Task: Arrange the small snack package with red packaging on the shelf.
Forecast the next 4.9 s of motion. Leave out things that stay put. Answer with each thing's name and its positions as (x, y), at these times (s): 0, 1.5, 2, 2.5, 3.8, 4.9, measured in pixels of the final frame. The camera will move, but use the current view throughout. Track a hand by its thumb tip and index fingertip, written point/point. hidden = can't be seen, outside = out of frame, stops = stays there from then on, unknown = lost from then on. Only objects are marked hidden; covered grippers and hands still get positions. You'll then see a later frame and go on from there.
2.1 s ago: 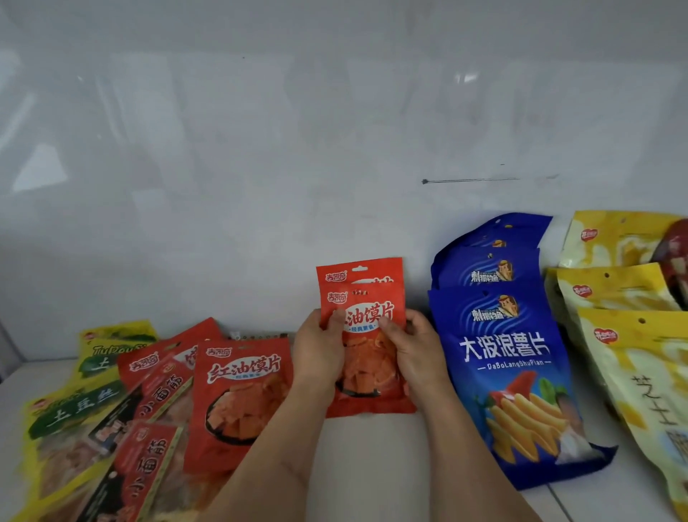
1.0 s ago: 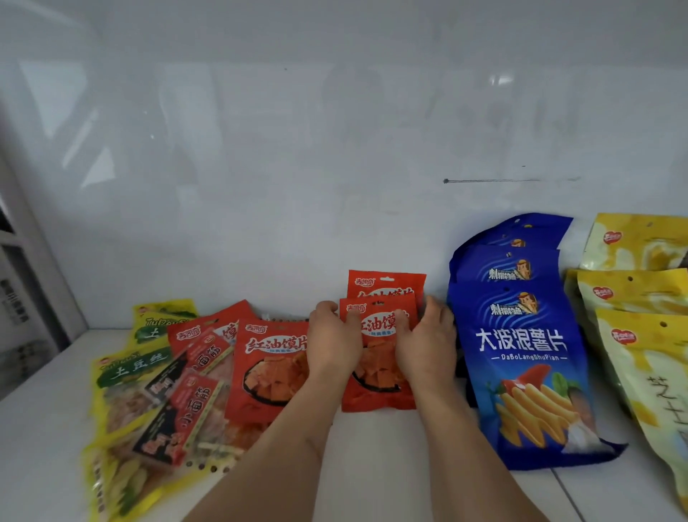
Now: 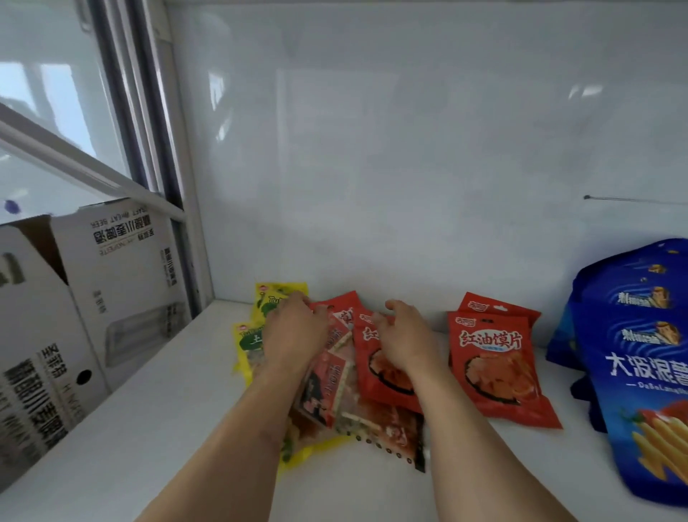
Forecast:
red snack bag: (389, 363) (361, 378) (370, 383) (405, 377) (533, 403) (515, 389)
red snack bag: (338, 328) (319, 298) (317, 284) (309, 263) (513, 439) (511, 413)
left hand: (320, 303)/(308, 306) (311, 297)/(318, 307) (313, 289)/(320, 296) (288, 249)/(294, 261) (507, 410)/(479, 399) (508, 383)/(467, 373)
right hand: (374, 311)/(384, 302) (353, 350)/(395, 361) (370, 356)/(383, 366) (409, 343)/(419, 346) (579, 351)/(551, 377) (528, 350)/(546, 333)

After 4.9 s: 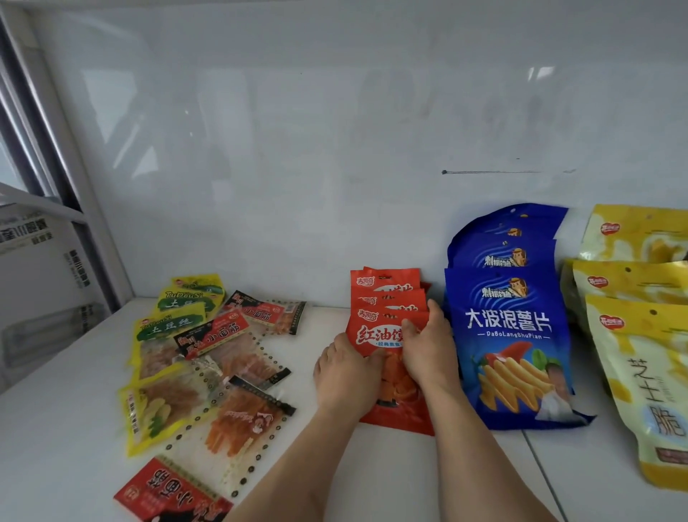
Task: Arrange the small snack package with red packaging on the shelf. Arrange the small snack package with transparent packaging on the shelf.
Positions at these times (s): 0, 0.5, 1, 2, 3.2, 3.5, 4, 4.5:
clear snack packet with red top: (271, 314) (271, 314) (269, 317) (260, 331) (270, 333) (285, 306) (305, 302) (302, 293)
clear snack packet with red top: (232, 354) (232, 354) (232, 354) (196, 338) (190, 328) (187, 300) (213, 298) (275, 322)
left hand: (380, 344)/(352, 340) (334, 355)/(318, 340) (272, 376)/(266, 358) (195, 335)/(162, 313) (174, 333)/(176, 281) (179, 306)/(184, 271) (207, 294)/(173, 255) (259, 325)/(259, 306)
right hand: (406, 315)/(426, 299) (385, 319)/(395, 299) (266, 310)/(272, 316) (251, 327)/(271, 316) (254, 338)/(267, 344) (275, 312)/(282, 318) (300, 312)/(304, 315) (321, 296)/(317, 312)

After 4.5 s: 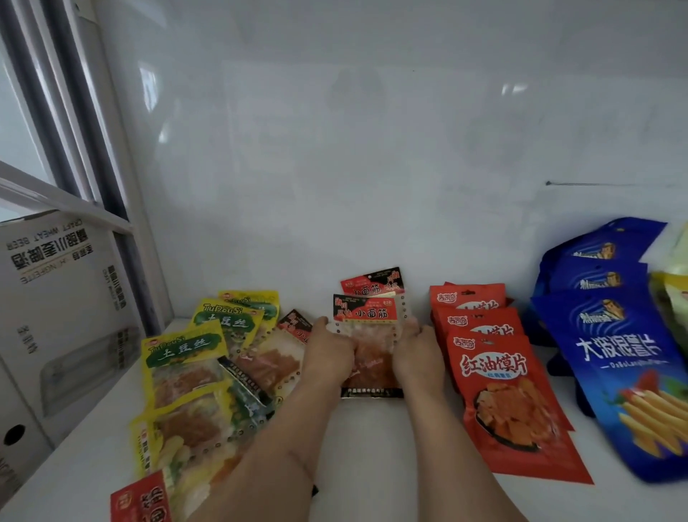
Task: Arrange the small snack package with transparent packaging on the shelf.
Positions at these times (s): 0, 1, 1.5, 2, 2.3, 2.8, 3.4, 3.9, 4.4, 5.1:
clear snack packet with red top: (376, 310) (383, 327) stops
clear snack packet with red top: (274, 360) (273, 358) (266, 368) (257, 371) (259, 371) (260, 380) (289, 390) (289, 382) (312, 372) (382, 368)
clear snack packet with red top: (204, 490) (241, 475) (237, 474) (204, 479) (199, 480) (183, 469) (216, 483) (214, 478) (196, 474) (303, 402)
left hand: (345, 349)/(342, 327) (256, 427)/(217, 385) (212, 454)/(185, 425) (160, 479)/(117, 457) (143, 480)/(117, 448) (117, 450)/(105, 386) (177, 476)/(215, 406) (181, 489)/(190, 411) (165, 477)/(158, 446) (282, 416)/(264, 433)
right hand: (414, 316)/(406, 333) (278, 336)/(303, 343) (240, 367)/(287, 358) (215, 387)/(274, 366) (224, 392)/(291, 367) (235, 408)/(279, 381) (259, 413)/(318, 378) (267, 412)/(318, 374) (297, 400)/(319, 373) (380, 378)/(400, 374)

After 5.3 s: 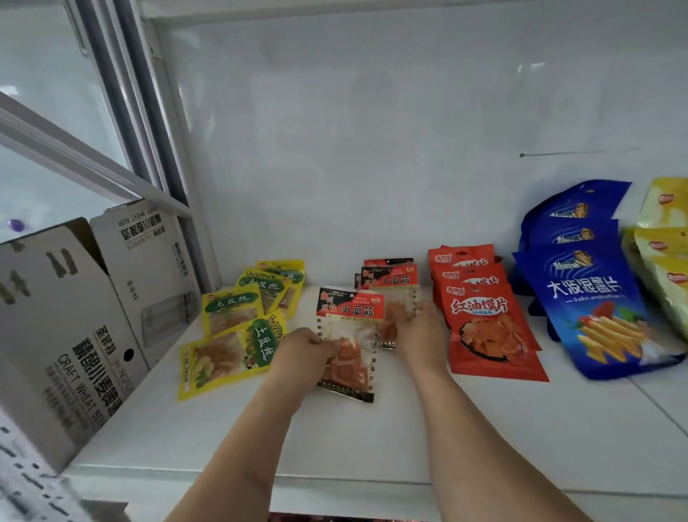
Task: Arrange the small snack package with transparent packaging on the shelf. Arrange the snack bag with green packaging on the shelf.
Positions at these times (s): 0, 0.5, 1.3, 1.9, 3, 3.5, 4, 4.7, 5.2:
clear snack packet with red top: (347, 343) (387, 341) stops
yellow-green snack packet: (281, 284) (281, 284) (281, 284) (281, 284) (281, 287) (284, 299) (302, 280) (296, 277) (289, 285)
yellow-green snack packet: (258, 297) (258, 297) (258, 297) (258, 297) (269, 308) (260, 299) (256, 296) (291, 291) (289, 298)
yellow-green snack packet: (232, 314) (232, 314) (232, 314) (237, 314) (252, 339) (271, 342) stops
left hand: (336, 339)/(320, 352) (369, 339)/(354, 341) (326, 311)/(313, 300) (231, 290)/(207, 292) (253, 303)/(248, 308) (241, 292)/(240, 295) (245, 295)/(249, 296) (281, 296)/(286, 289) (261, 271)/(252, 269)
right hand: (396, 305)/(408, 311) (402, 301)/(414, 297) (375, 291)/(387, 275) (278, 283)/(296, 289) (277, 278)/(276, 280) (278, 284)/(271, 286) (299, 259)/(299, 263) (296, 270)/(298, 269) (298, 263)/(319, 264)

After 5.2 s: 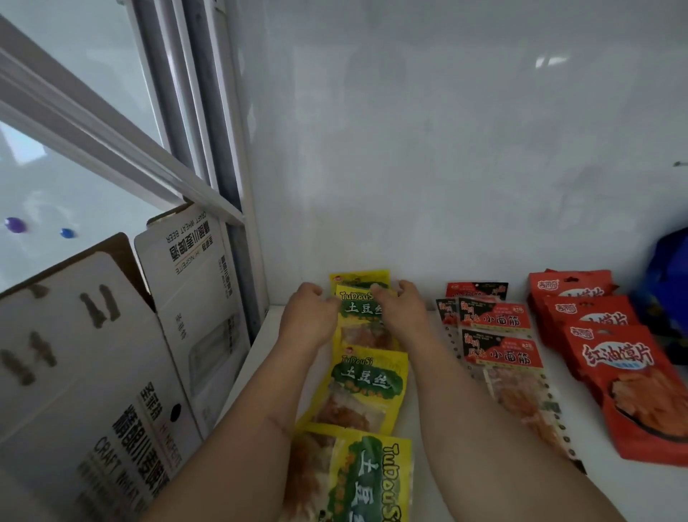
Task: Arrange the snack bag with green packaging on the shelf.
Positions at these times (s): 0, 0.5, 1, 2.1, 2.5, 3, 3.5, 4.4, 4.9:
yellow-green snack packet: (359, 394) (359, 394) (361, 393) (381, 345) (367, 349) (365, 353) (360, 352) (361, 357) (360, 358)
yellow-green snack packet: (342, 479) (342, 479) outside (331, 423) (364, 409) (366, 400) (366, 397) stops
left hand: (336, 294)/(318, 287) (346, 386)/(320, 353) (335, 505)/(306, 421) (316, 381)/(320, 394) (344, 368)/(325, 375) (348, 340)/(301, 327) (352, 313)/(338, 309) (376, 383)/(347, 342) (378, 382)/(348, 343)
right hand: (374, 282)/(392, 281) (393, 335)/(417, 330) (383, 401)/(393, 413) (396, 326)/(386, 344) (410, 301)/(380, 322) (395, 297)/(394, 310) (391, 293)/(397, 295) (350, 307)/(365, 297) (361, 302)/(380, 291)

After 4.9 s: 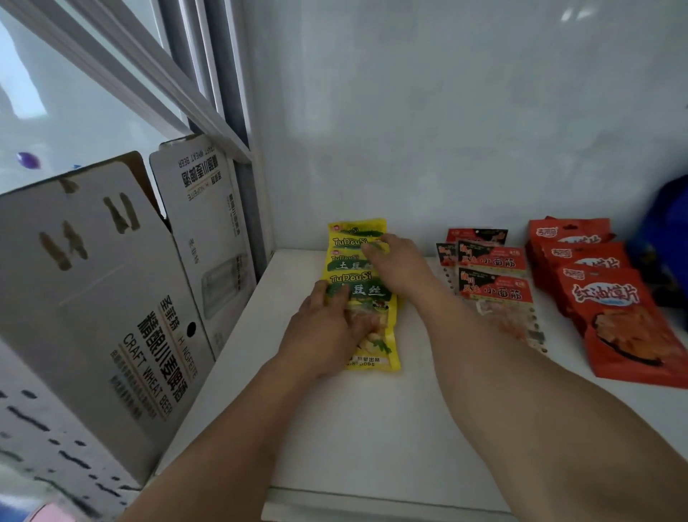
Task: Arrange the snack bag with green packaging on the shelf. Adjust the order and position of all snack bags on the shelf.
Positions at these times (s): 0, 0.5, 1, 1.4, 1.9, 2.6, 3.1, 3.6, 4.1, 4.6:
red snack bag: (602, 293) (602, 293) (602, 293) (602, 293) (602, 293) (602, 293) (602, 293) (602, 293) (602, 293) (587, 297)
red snack bag: (623, 322) (623, 322) (623, 322) (623, 322) (623, 322) (623, 322) (623, 322) (623, 322) (623, 322) (601, 334)
clear snack packet with red top: (478, 258) (478, 258) (478, 258) (478, 258) (464, 258) (465, 256) (460, 257) stops
clear snack packet with red top: (496, 287) (496, 287) (485, 289) (480, 289) (472, 291) (472, 295) (459, 303) (463, 304) (459, 299) (459, 299)
clear snack packet with red top: (505, 320) (505, 320) (491, 327) (488, 327) (493, 330) (481, 332) (487, 336) (486, 335) (474, 332) (474, 332)
left hand: (375, 312)/(348, 281) (488, 267)/(442, 251) (490, 245)/(442, 261) (502, 272)/(447, 262) (505, 313)/(471, 276) (470, 261)/(448, 260) (489, 311)/(464, 283) (491, 312)/(462, 284) (599, 277)/(538, 255) (589, 289)/(539, 270)
right hand: (362, 243)/(381, 236) (510, 242)/(522, 232) (510, 254)/(504, 253) (501, 234)/(494, 249) (469, 232)/(473, 226) (493, 218)/(464, 244) (467, 252)/(459, 256) (475, 249)/(465, 252) (623, 251)/(617, 242) (613, 265)/(618, 270)

